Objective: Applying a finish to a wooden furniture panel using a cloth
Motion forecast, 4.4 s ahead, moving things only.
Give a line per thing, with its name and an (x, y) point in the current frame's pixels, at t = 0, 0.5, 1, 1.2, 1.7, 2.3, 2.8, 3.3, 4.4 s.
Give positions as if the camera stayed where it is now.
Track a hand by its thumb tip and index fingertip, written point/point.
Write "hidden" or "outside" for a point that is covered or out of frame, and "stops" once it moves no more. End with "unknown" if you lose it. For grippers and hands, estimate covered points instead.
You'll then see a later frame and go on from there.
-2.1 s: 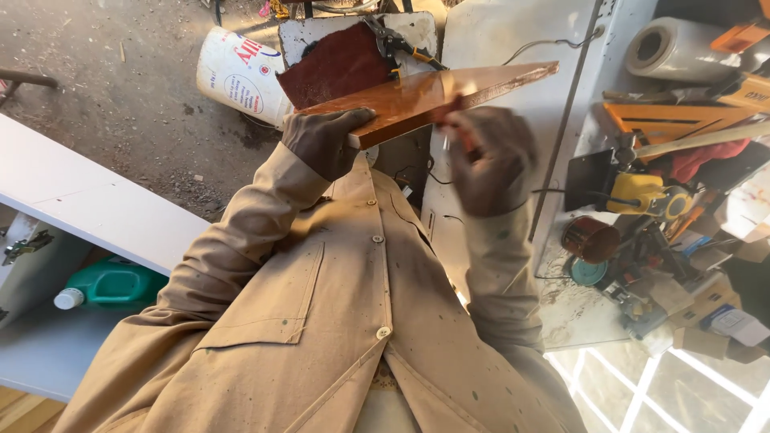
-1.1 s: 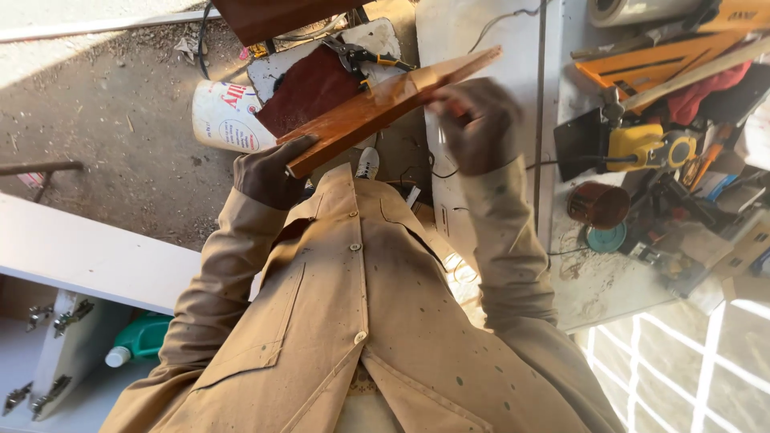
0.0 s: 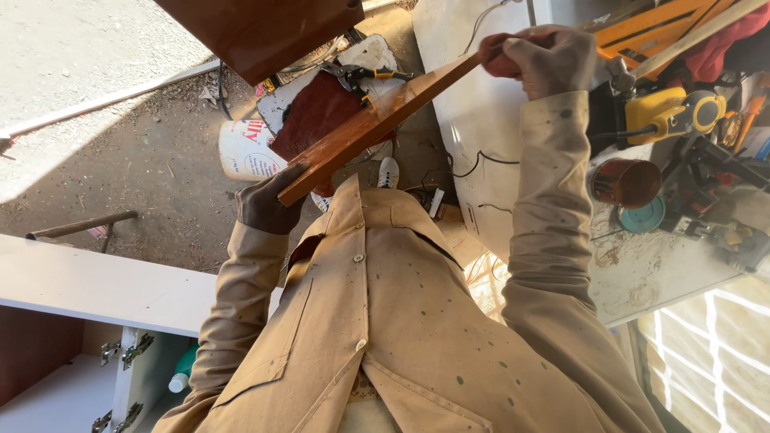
glossy brown wooden panel: (371, 124) (375, 123) (373, 125) (375, 126) (365, 142) (360, 129) (349, 134) (349, 136) (341, 131)
wadded red-brown stained cloth: (497, 55) (439, 109) (427, 114) (501, 66) (453, 103) (351, 193) (348, 181) (351, 177) (363, 149)
left hand: (310, 175)/(313, 154) (309, 169)/(312, 149) (306, 175)/(308, 155) (301, 187)/(302, 168) (302, 187)/(312, 170) (317, 190)/(329, 164) (349, 185)/(344, 163) (357, 184)/(353, 165) (339, 176)/(332, 155)
right hand: (507, 41)/(514, 37) (436, 98)/(434, 96) (436, 99)/(444, 94) (506, 58)/(510, 54) (461, 88)/(463, 80) (345, 182)/(346, 173) (344, 169)/(347, 160) (343, 170)/(344, 161) (357, 150)/(359, 138)

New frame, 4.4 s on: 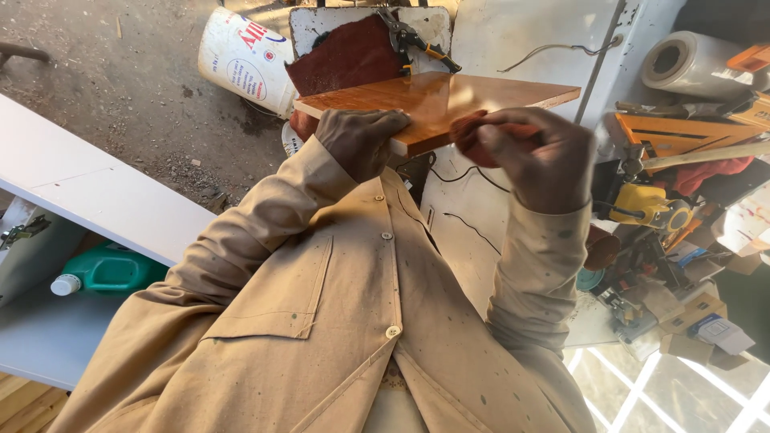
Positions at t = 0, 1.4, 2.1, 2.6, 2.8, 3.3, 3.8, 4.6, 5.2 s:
glossy brown wooden panel: (433, 102) (492, 78) (472, 101) (480, 109) (479, 109) (485, 93) (435, 66) outside outside
wadded red-brown stained cloth: (476, 137) (437, 152) (587, 124) (494, 146) (470, 158) (530, 174) (548, 186) (548, 184) (522, 189)
left hand: (409, 146)/(408, 121) (400, 113)/(414, 90) (384, 125)/(389, 102) (388, 130)/(395, 112) (387, 131)/(394, 114) (394, 123)/(399, 102) (356, 80)/(348, 67) outside outside
right hand: (471, 136)/(478, 126) (447, 159)/(455, 146) (595, 129)/(600, 124) (510, 141)/(508, 132) (484, 153)/(481, 145) (547, 172)/(544, 168) (563, 188)/(562, 185) (562, 186)/(558, 183) (539, 188)/(537, 188)

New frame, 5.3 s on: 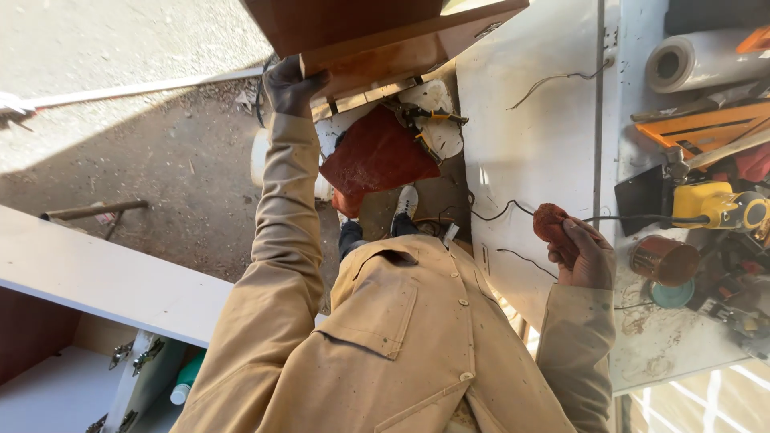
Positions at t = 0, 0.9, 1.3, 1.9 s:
glossy brown wooden panel: (395, 58) (369, 48) (363, 40) (361, 40)
left hand: (329, 74)/(316, 60) (299, 64)/(284, 48) (290, 65)/(261, 36) (284, 62)/(257, 36)
right hand: (568, 222)/(568, 221) (553, 221)/(552, 220) (557, 226)/(552, 221) (565, 224)/(561, 219)

